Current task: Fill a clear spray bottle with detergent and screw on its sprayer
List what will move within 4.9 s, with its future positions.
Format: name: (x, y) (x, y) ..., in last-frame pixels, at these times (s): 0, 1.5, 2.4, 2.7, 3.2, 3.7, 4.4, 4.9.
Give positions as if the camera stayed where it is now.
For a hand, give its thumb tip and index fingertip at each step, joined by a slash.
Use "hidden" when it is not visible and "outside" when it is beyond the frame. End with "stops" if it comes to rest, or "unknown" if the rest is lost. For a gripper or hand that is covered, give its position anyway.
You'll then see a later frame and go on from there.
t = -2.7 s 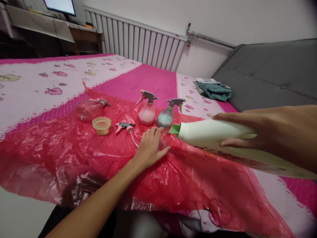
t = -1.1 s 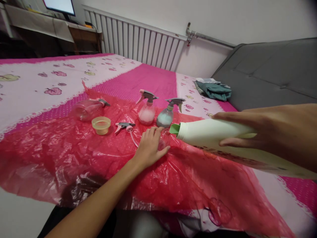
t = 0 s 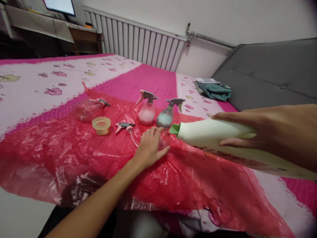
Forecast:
left hand: (168, 146)/(165, 130) (163, 136)/(164, 130) stops

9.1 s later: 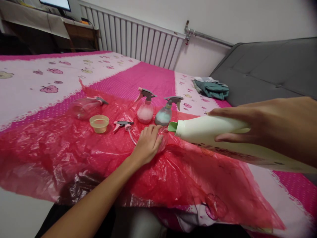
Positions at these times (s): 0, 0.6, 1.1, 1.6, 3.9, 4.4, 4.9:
white detergent jug: (242, 143) (243, 146) (239, 149) (225, 116) (203, 130) stops
clear round spray bottle: (161, 141) (161, 141) (159, 142) (156, 138) (154, 139) stops
translucent yellow-green cap: (99, 124) (99, 124) (99, 124) (99, 124) (111, 115) (108, 114) (108, 124)
left hand: (161, 134)/(162, 128) (161, 135)/(162, 128) (159, 133)/(161, 127) (163, 139)/(157, 125) (116, 117)/(102, 101) (110, 111)/(89, 102) (114, 122)/(100, 113)
right hand: (216, 144)/(211, 114) (218, 142)/(213, 116) (239, 134)/(239, 114) (248, 124)/(257, 117) (215, 137)/(222, 130) (234, 138)/(227, 131) (235, 140)/(226, 134)

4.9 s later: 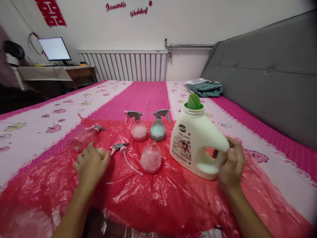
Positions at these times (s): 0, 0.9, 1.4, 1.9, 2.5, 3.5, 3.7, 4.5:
grey and pink sprayer head with tube: (120, 147) (122, 145) (124, 143) (109, 115) (135, 92) (155, 134) (155, 134) (153, 132)
left hand: (109, 149)/(96, 143) (123, 149)/(128, 145) (126, 145)/(121, 143) (111, 119)/(114, 113) (142, 103)/(141, 102) (155, 145)/(156, 139) (155, 146)/(155, 140) (158, 151)/(153, 136)
right hand: (229, 146)/(220, 139) (229, 146)/(220, 139) (229, 146)/(219, 139) (230, 145)/(218, 140) (228, 144)/(216, 140) (228, 144)/(214, 142) (229, 144)/(214, 143) (229, 144)/(214, 146)

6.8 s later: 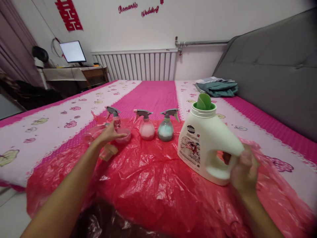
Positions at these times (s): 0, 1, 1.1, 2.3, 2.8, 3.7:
white detergent jug: (206, 142) (206, 143) (206, 143) (171, 153) (175, 155) (183, 163)
translucent yellow-green cap: (108, 153) (108, 153) (108, 152) hidden (138, 124) (140, 139)
right hand: (245, 148)/(229, 154) (232, 149)/(227, 151) (217, 149)/(227, 150) (179, 166)/(186, 153) (188, 166)/(191, 164) (189, 172)/(190, 172)

